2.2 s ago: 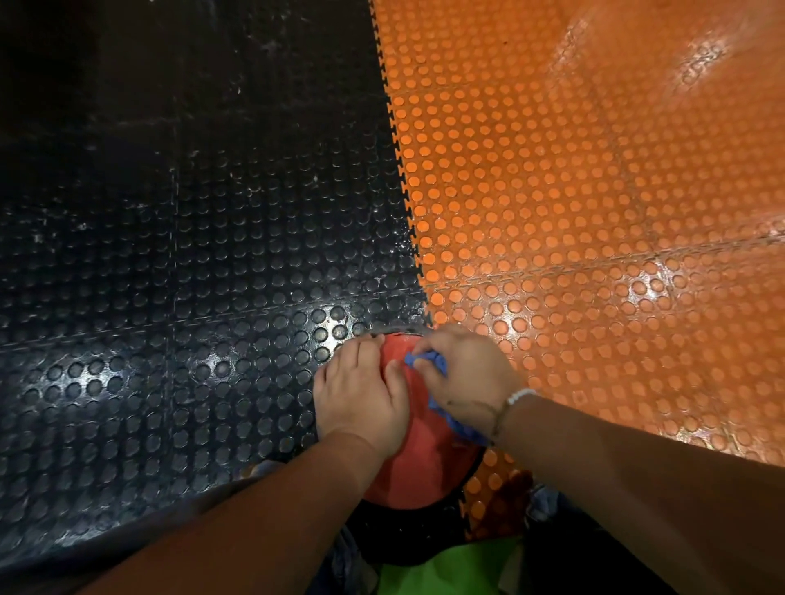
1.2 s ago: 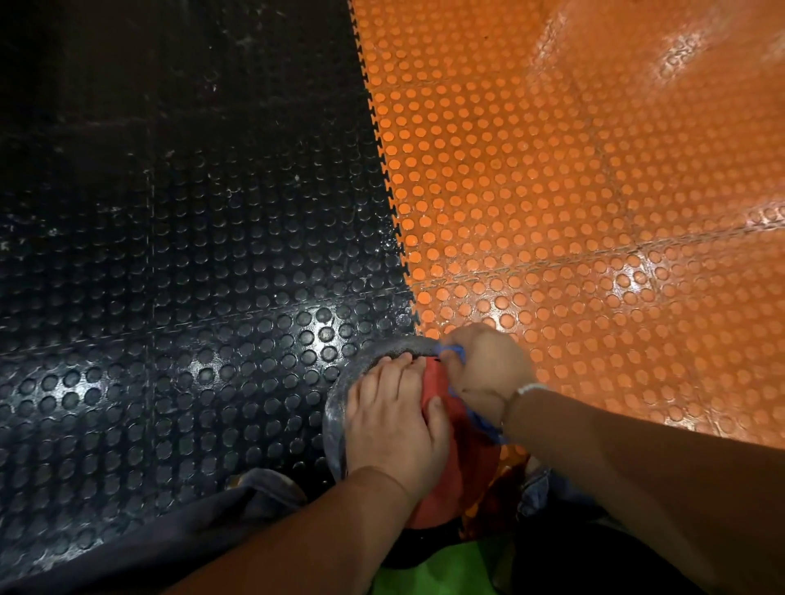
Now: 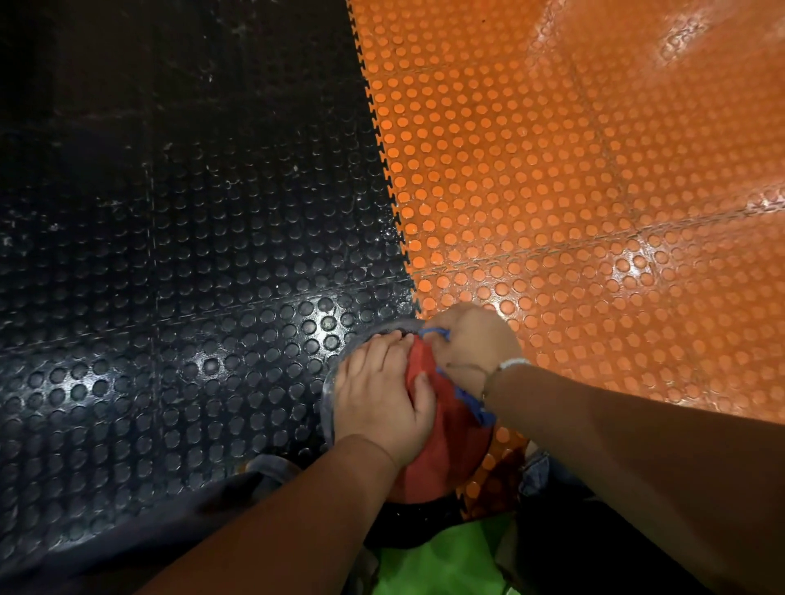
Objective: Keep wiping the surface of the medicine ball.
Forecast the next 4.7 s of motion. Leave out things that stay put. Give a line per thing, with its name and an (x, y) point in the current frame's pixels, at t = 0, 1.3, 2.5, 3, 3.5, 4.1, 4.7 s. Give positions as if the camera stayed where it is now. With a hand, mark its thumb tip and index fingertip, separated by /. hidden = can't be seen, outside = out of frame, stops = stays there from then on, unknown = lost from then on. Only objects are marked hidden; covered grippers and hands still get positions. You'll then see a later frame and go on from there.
red and black medicine ball: (408, 412) (405, 419) (400, 415) (392, 421) (405, 383) (434, 348) (433, 362)
blue cleaning cloth: (461, 385) (443, 372) (484, 388) (494, 415) (510, 381) (521, 334) (500, 333)
left hand: (420, 375)/(409, 346) (420, 403)/(409, 358) (398, 388)/(399, 350) (335, 353)/(367, 413) (327, 333)/(366, 370) (411, 324)/(371, 272) (489, 363)/(430, 287)
right hand: (425, 327)/(416, 327) (420, 353)/(413, 352) (451, 334)/(446, 335) (452, 358)/(454, 397) (465, 326)/(456, 338) (495, 289)/(489, 281) (489, 297)/(477, 287)

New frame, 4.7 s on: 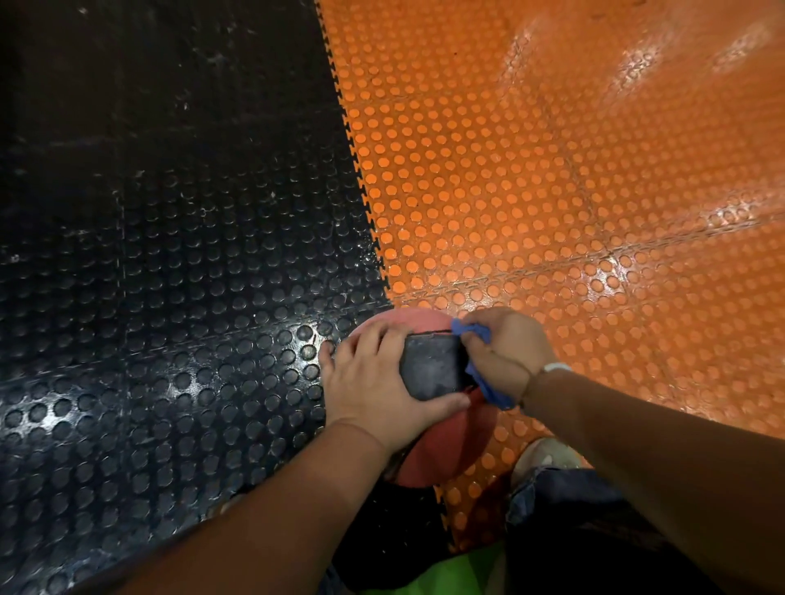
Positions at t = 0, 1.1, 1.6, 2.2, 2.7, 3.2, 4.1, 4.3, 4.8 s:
red and black medicine ball: (413, 396) (398, 415) (403, 417) (399, 431) (402, 432) (409, 431) (411, 424) stops
blue cleaning cloth: (480, 363) (484, 387) (478, 384) (428, 379) (459, 379) (470, 375) (446, 336) (444, 362) (470, 368)
left hand: (469, 397)/(408, 318) (438, 429)/(385, 341) (459, 409)/(390, 332) (440, 436)/(360, 338) (449, 444)/(368, 343) (460, 445)/(384, 341) (470, 428)/(397, 332) (471, 428)/(401, 331) (473, 427)/(405, 326)
right hand: (467, 327)/(456, 317) (468, 343)/(462, 339) (455, 334)/(448, 342) (412, 365)/(406, 363) (440, 353)/(433, 353) (450, 331)/(443, 333) (438, 325)/(431, 331) (431, 345)/(426, 345) (445, 325)/(440, 325)

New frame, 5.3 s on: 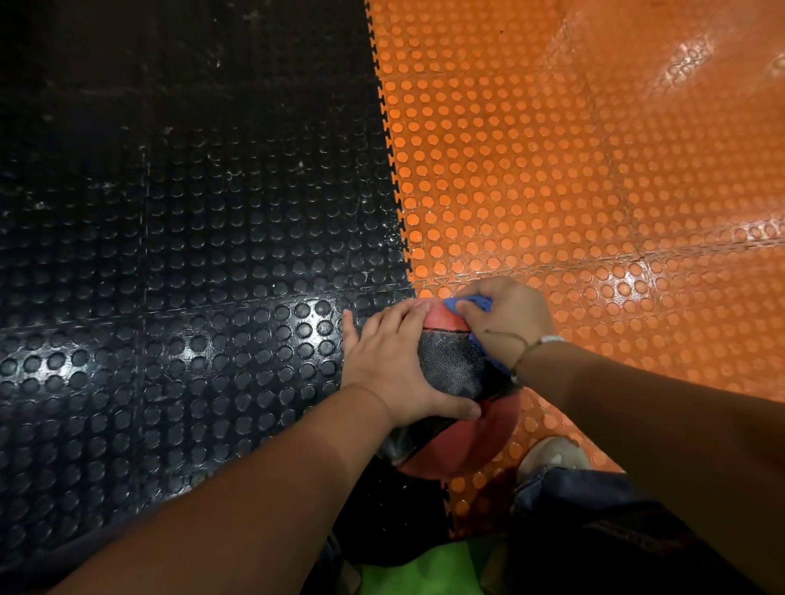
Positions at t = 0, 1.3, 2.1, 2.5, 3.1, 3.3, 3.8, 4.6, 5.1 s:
red and black medicine ball: (437, 389) (441, 376) (440, 374) (441, 372) (436, 369) (444, 369) (441, 370) (439, 368) (439, 360)
blue cleaning cloth: (472, 309) (522, 336) (505, 287) (482, 307) (465, 331) (510, 309) (522, 317) (529, 346) (518, 319)
left hand: (480, 409)/(430, 289) (494, 369)/(433, 275) (493, 401)/(456, 282) (496, 392)/(462, 282) (481, 380)/(447, 273) (492, 391)/(454, 280) (492, 389)/(454, 279) (481, 399)/(442, 275) (483, 369)/(434, 264)
right hand: (459, 299)/(452, 295) (512, 278)/(512, 287) (494, 311)/(496, 281) (452, 324)/(453, 295) (449, 337)/(442, 327) (489, 291)/(491, 295) (505, 309)/(501, 307) (513, 308)/(508, 302) (507, 320)/(499, 302)

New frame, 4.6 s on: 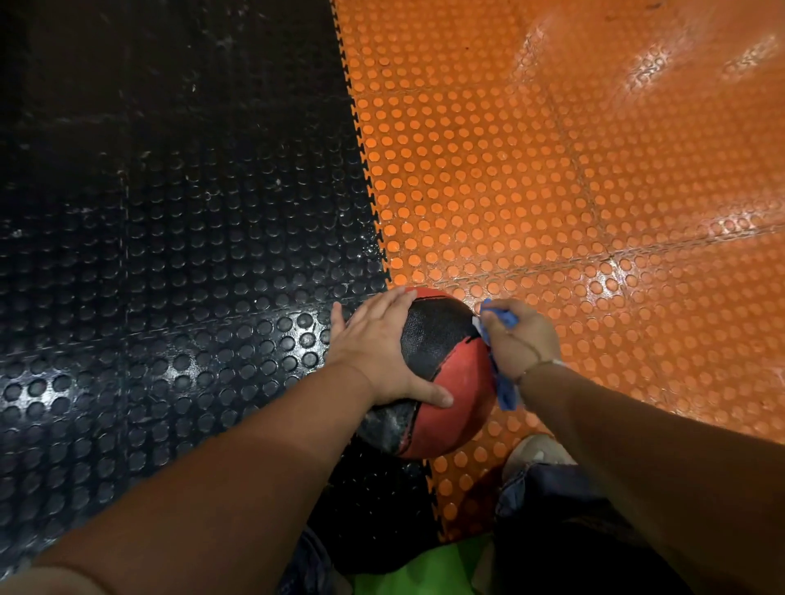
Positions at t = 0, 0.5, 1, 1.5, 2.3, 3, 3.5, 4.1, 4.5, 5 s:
red and black medicine ball: (415, 373) (415, 365) (408, 360) (406, 375) (422, 386) (430, 383) (429, 391) (431, 398) (436, 405) (444, 404)
blue cleaning cloth: (500, 347) (488, 322) (453, 347) (452, 336) (470, 306) (457, 314) (468, 308) (451, 347) (507, 384) (436, 366)
left hand: (454, 400)/(414, 284) (456, 372)/(407, 273) (443, 361)/(394, 269) (444, 408)/(399, 290) (441, 425)/(402, 301) (448, 415)/(420, 293) (444, 432)/(418, 303) (440, 443)/(431, 313) (469, 437)/(422, 314) (438, 367)/(449, 327)
right hand: (484, 311)/(479, 306) (477, 323)/(469, 306) (445, 358)/(432, 341) (438, 341)/(440, 313) (457, 296)/(460, 270) (455, 318)/(445, 303) (461, 301)/(455, 293) (447, 363)/(436, 349) (511, 334)/(490, 339) (482, 315)/(465, 308)

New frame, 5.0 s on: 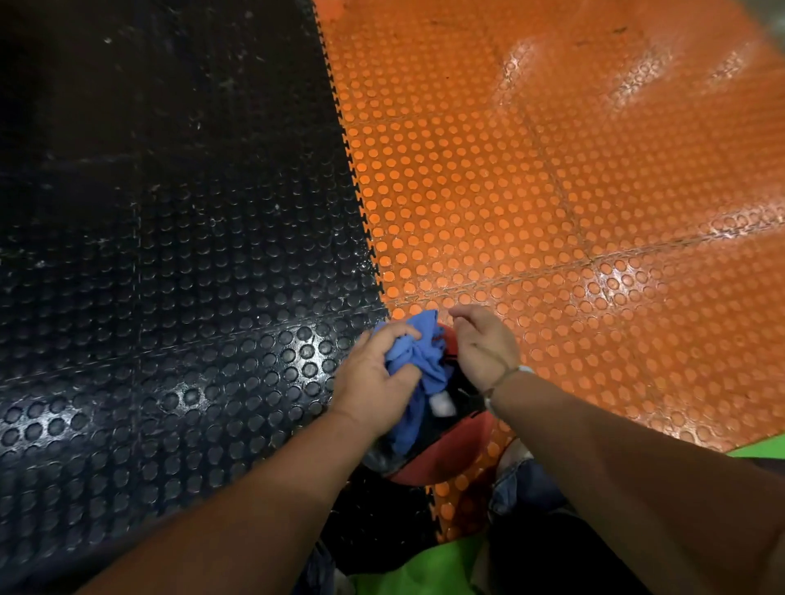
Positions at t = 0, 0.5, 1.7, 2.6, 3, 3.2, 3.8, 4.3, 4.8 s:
red and black medicine ball: (428, 400) (431, 389) (415, 389) (416, 396) (413, 398) (409, 400) (408, 408) (413, 415) (417, 411)
blue cleaning cloth: (417, 364) (424, 350) (378, 325) (420, 322) (404, 331) (377, 326) (383, 338) (373, 346) (421, 370)
left hand: (419, 366)/(428, 329) (442, 344)/(417, 340) (381, 318)/(375, 310) (422, 325)/(414, 312) (412, 329)/(398, 320) (390, 328)/(376, 325) (391, 334)/(375, 336) (385, 344)/(366, 348) (432, 376)/(422, 364)
right hand: (460, 319)/(446, 313) (463, 316)/(451, 314) (443, 320)/(431, 314) (448, 332)/(431, 323) (450, 341)/(429, 328) (438, 342)/(417, 332) (431, 357)/(413, 346) (438, 372)/(426, 360) (444, 359)/(434, 359)

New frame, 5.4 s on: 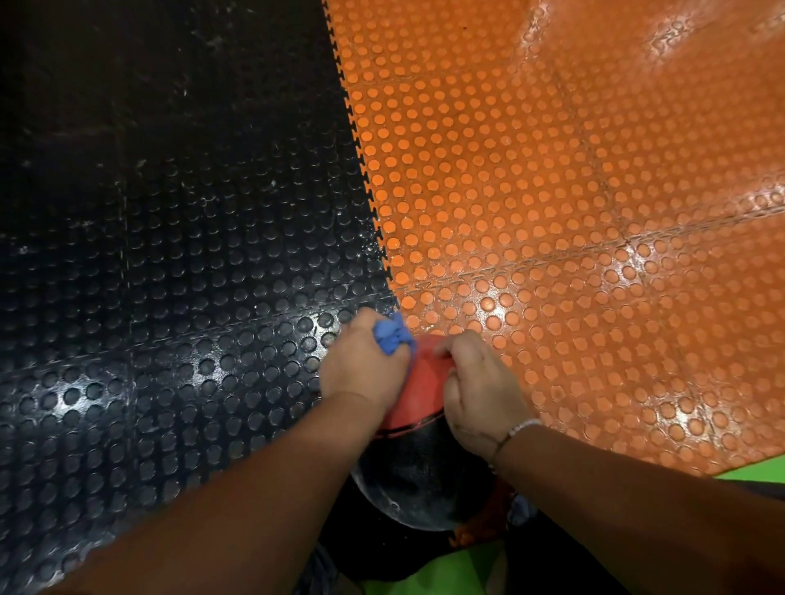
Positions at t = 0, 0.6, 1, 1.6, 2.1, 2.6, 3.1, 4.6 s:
red and black medicine ball: (429, 431) (436, 426) (428, 428) (427, 456) (430, 447) (416, 467) (409, 472) (406, 470)
blue cleaning cloth: (394, 334) (405, 338) (394, 325) (446, 356) (508, 333) (469, 418) (464, 422) (476, 423)
left hand: (405, 333)/(387, 332) (421, 350)/(406, 341) (402, 328)/(386, 321) (435, 337)/(441, 306) (461, 418)/(382, 351) (467, 458)/(374, 354) (461, 487)/(367, 361) (474, 497)/(397, 360)
right hand: (455, 369)/(436, 355) (477, 354)/(453, 355) (463, 365)/(439, 363) (427, 370)/(443, 321) (499, 296)/(520, 285) (432, 367)/(439, 362) (429, 363)/(416, 354) (445, 362)/(446, 356)

